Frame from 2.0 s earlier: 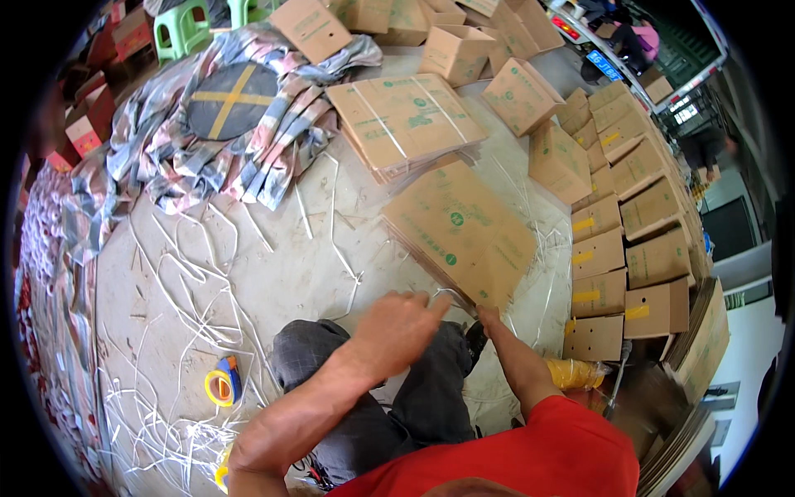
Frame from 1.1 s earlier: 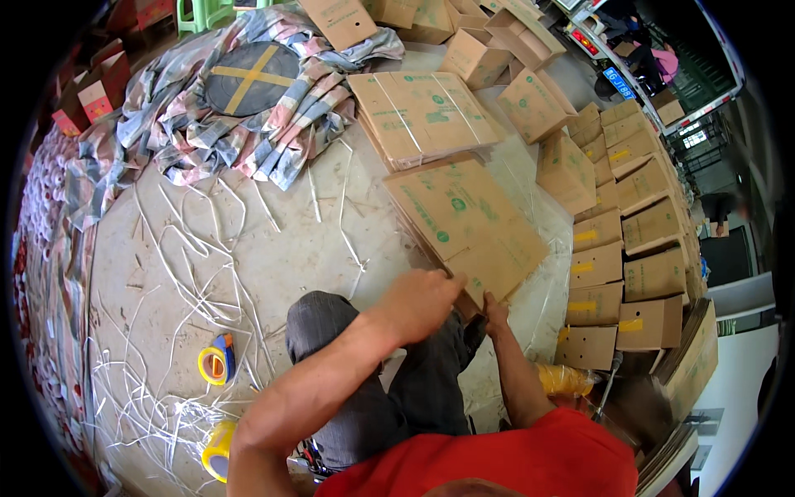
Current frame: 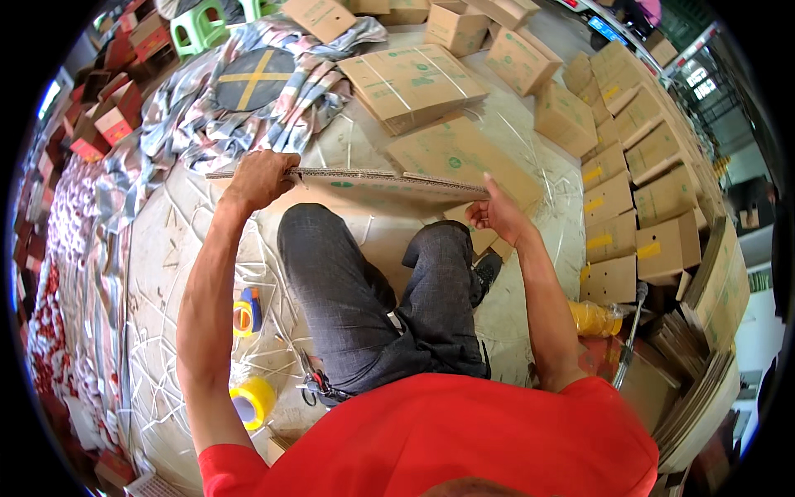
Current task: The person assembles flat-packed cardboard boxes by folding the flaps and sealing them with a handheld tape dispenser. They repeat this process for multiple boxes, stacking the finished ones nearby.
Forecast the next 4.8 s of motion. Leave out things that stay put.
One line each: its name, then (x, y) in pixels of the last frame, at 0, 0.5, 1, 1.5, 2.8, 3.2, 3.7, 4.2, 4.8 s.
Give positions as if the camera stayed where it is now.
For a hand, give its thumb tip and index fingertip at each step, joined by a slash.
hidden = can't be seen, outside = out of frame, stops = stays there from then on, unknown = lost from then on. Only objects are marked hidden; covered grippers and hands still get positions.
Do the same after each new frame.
brown cardboard box with green print: (366, 199) (342, 218) (330, 209) (317, 175) (320, 177) (314, 176) (301, 179) (309, 180) (311, 184)
left hand: (290, 177)/(286, 174) (272, 179)/(247, 154) (245, 184)/(231, 186) (231, 177)/(224, 173) (300, 180)/(287, 169) (257, 198)/(252, 195) (256, 212)/(250, 208) (332, 119)/(329, 123) (351, 170)/(352, 146)
right hand: (485, 177)/(470, 201) (415, 198)/(419, 198) (418, 191)/(426, 184) (392, 145)/(403, 147) (409, 150)/(410, 149) (372, 176)/(378, 163) (363, 168)/(370, 158) (372, 165)/(377, 157) (373, 168)/(381, 154)

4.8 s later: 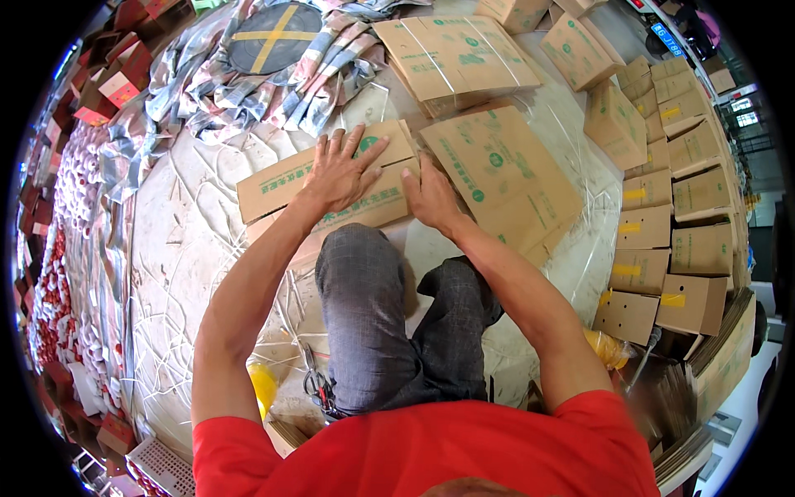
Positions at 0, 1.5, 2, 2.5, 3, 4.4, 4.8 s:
brown cardboard box with green print: (329, 189) (331, 197) (332, 195) (346, 195) (339, 196) (323, 211) (323, 214)
blue and orange tape dispenser: (249, 308) (249, 308) (249, 308) (249, 308) (249, 308) (351, 162) (345, 164)
left hand: (380, 168)/(384, 137) (382, 190)/(384, 148) (387, 191)/(385, 152) (278, 259)/(254, 242) (277, 319)/(256, 312) (350, 190)/(330, 149) (349, 188)/(326, 165)
right hand: (407, 172)/(419, 150) (397, 157)/(392, 147) (405, 162)/(398, 151) (416, 159)/(411, 158) (412, 153)/(407, 156) (393, 148)/(385, 142) (388, 149)/(384, 143)

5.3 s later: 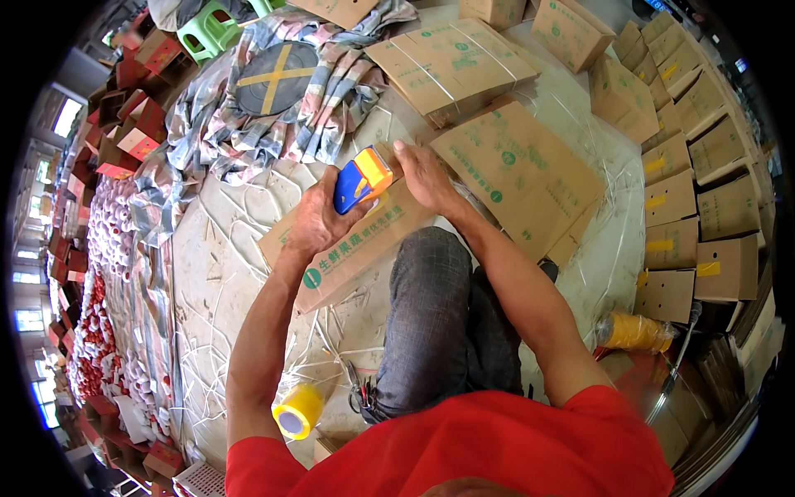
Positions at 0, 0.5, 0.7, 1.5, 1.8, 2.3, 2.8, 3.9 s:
brown cardboard box with green print: (350, 230) (353, 230) (353, 230) (353, 230) (353, 230) (353, 230) (372, 226) (350, 209)
blue and orange tape dispenser: (361, 180) (370, 173) (370, 172) (369, 201) (378, 198) (377, 193) (373, 191) (386, 189)
left hand: (372, 201)/(343, 188) (377, 201)/(349, 182) (376, 198)/(348, 179) (363, 214)/(372, 177) (373, 200)/(379, 174) (373, 194)/(379, 173) (367, 202)/(380, 170) (376, 193)/(377, 179)
right hand: (398, 141)/(399, 167) (400, 146)/(392, 170) (394, 147)/(388, 167) (458, 132)/(465, 147) (457, 138)/(468, 153) (447, 156)/(454, 170) (403, 194)/(409, 206) (417, 172)/(413, 177)

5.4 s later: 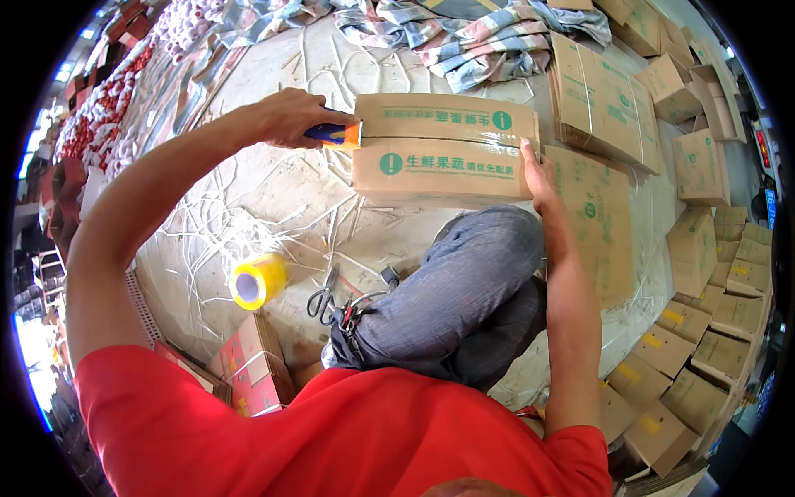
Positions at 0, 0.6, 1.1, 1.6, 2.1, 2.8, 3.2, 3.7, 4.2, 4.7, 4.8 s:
brown cardboard box with green print: (445, 149) (479, 151) (474, 152) (491, 145) (487, 141) (492, 143) (479, 152) (460, 143) (487, 156) (528, 126) (628, 154)
blue and orange tape dispenser: (335, 132) (355, 146) (369, 158) (358, 136) (361, 134) (379, 213) (310, 202) (302, 202) stops
left hand: (316, 145)/(355, 122) (381, 167)/(393, 132) (384, 181)/(399, 158) (397, 162)/(399, 157) (388, 161)/(401, 155) (380, 236)/(385, 214) (322, 217)/(312, 192) (389, 117)/(387, 107) (406, 174)/(414, 180) (458, 105)/(450, 79) (485, 116)/(472, 73)
right hand: (523, 141)/(522, 155) (568, 151)/(568, 164) (574, 150)/(567, 162) (572, 147)/(569, 158) (568, 142)/(566, 154) (574, 160)/(571, 170) (579, 145)/(571, 155) (572, 142)/(565, 156) (592, 147)/(587, 158) (566, 249)/(572, 245) (549, 274)/(549, 274)

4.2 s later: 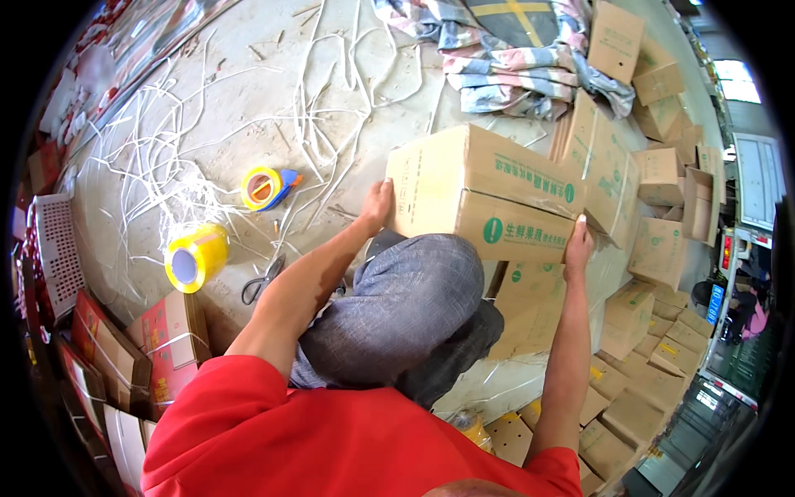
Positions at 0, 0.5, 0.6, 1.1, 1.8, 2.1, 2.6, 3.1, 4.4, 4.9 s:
brown cardboard box with green print: (484, 196) (561, 210) (639, 278) hidden (681, 298) stops
brown cardboard box with green print: (528, 304) (528, 304) (528, 304) (528, 304) (528, 304) (529, 270) (549, 277) (550, 297) (474, 247) (473, 255)
left hand: (385, 177)/(390, 184) (520, 173)/(522, 136) (568, 228)/(581, 176) unknown
right hand: (581, 217)/(569, 221) (519, 295)/(525, 293) (496, 314)/(495, 312) (450, 374)/(452, 369) (477, 325)/(481, 328) (476, 317)/(477, 318) (506, 327)/(508, 325) (557, 386)/(554, 379) (526, 313)/(518, 300) (529, 316)/(536, 312)

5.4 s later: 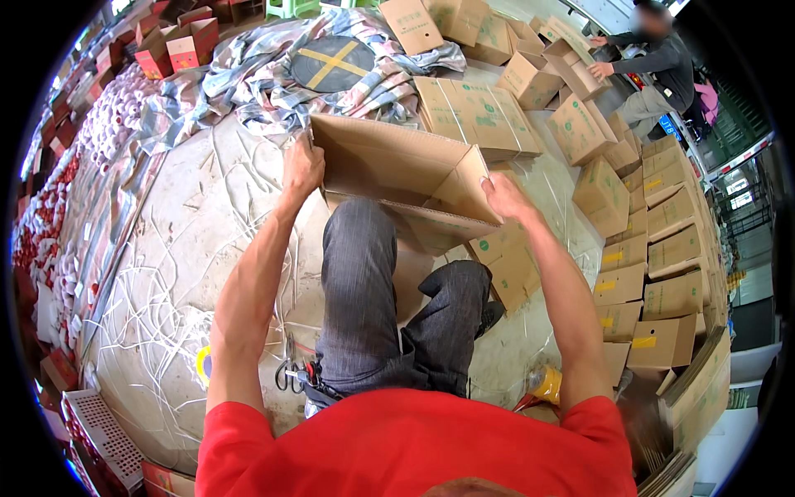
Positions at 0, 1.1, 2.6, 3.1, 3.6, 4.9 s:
brown cardboard box with green print: (400, 184) (387, 169) (386, 173) (387, 173) (364, 168) (357, 185)
blue and orange tape dispenser: (248, 288) (248, 288) (248, 288) (248, 288) (248, 288) (220, 258)
left hand: (316, 149)/(310, 148) (367, 201)/(344, 196) (414, 119)/(401, 119) (410, 178)/(409, 154) (427, 187)/(424, 160) (238, 263)/(217, 260)
right hand: (482, 180)/(488, 189) (433, 180)/(428, 179) (440, 194)/(443, 188) (435, 196)/(445, 186) (461, 193)/(454, 199) (436, 175)/(434, 184)

